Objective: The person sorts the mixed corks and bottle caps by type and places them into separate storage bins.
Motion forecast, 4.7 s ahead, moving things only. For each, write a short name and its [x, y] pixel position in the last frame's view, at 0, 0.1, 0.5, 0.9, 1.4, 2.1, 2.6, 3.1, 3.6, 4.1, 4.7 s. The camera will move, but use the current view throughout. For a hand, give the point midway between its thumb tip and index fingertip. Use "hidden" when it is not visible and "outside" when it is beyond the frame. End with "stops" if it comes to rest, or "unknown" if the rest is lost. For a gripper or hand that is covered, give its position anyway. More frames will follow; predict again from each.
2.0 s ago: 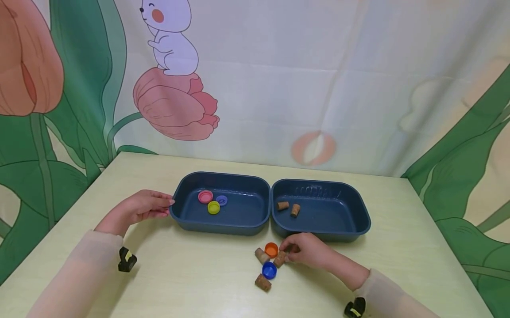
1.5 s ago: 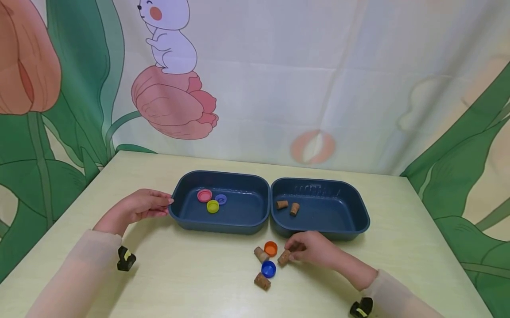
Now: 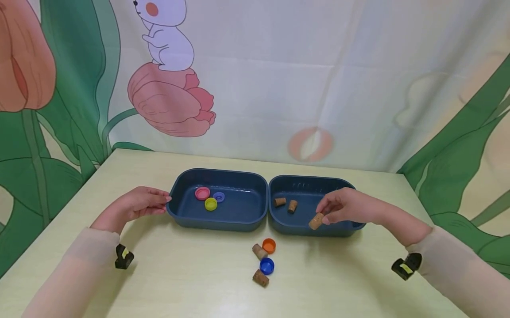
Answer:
light brown cork: [316, 221] [317, 215] [320, 200] [324, 191] [320, 183] [312, 187] [310, 199] [309, 205] [307, 208] stops
right hand: [306, 212] [307, 208] [310, 193] [313, 185] [308, 177] [300, 182] [299, 193] [298, 197] [296, 200] stops

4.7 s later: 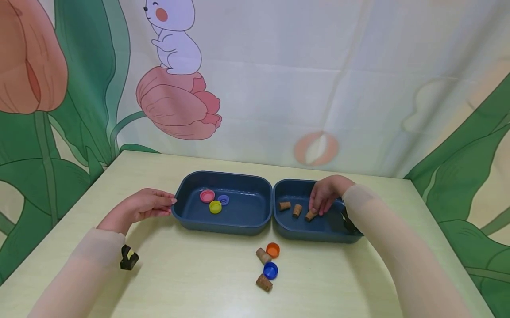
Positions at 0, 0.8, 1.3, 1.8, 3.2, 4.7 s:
right hand: [301, 206] [303, 201] [306, 187] [306, 198] [276, 261] [266, 260]

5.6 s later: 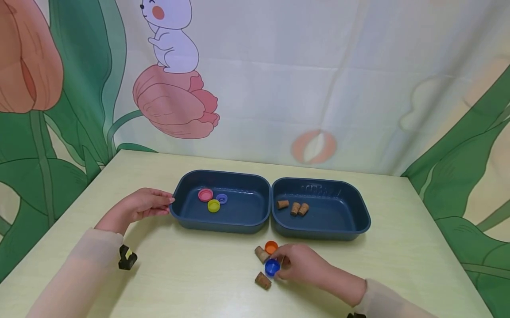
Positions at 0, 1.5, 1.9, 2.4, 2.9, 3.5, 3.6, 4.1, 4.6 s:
dark blue bottle cap: [272, 267] [278, 225] [271, 205] [261, 194] [254, 186] [239, 180] [237, 179] [233, 181] [225, 185]
right hand: [267, 257] [272, 219] [266, 202] [256, 191] [249, 183] [237, 178] [236, 177] [232, 178] [224, 182]

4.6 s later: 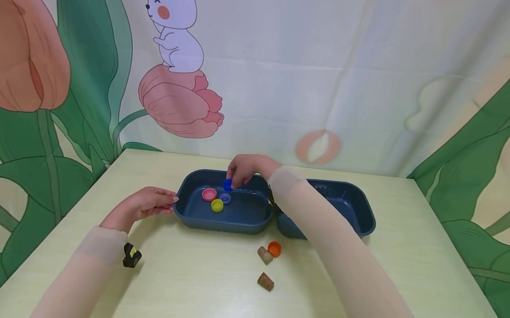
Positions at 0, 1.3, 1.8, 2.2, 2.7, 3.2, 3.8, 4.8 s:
dark blue bottle cap: [229, 185] [235, 194] [231, 196] [230, 198] stops
right hand: [228, 181] [235, 190] [230, 191] [230, 193] [229, 193] [229, 191] [231, 174] [258, 182]

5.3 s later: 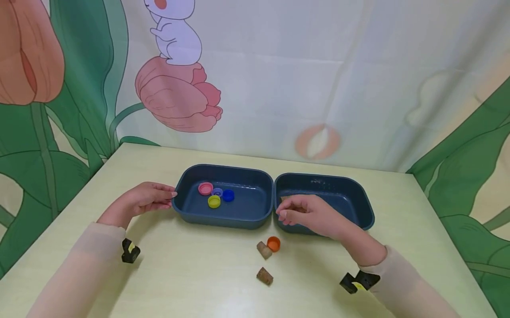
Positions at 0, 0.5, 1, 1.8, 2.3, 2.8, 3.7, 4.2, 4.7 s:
darker brown cork: [265, 276] [265, 276] [265, 276] [264, 277] [273, 271] [294, 238] [313, 182] [305, 185] [304, 188]
right hand: [271, 210] [267, 244] [261, 265] [263, 267] [274, 259] [289, 230] [304, 177] [297, 180] [296, 183]

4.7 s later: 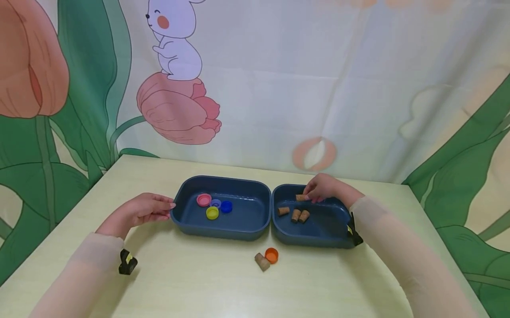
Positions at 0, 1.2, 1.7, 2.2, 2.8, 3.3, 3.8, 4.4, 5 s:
darker brown cork: [302, 197] [301, 202] [301, 205] stops
right hand: [294, 192] [293, 195] [293, 198] [293, 199] [294, 200] [295, 199] [300, 191] [305, 184] [299, 201]

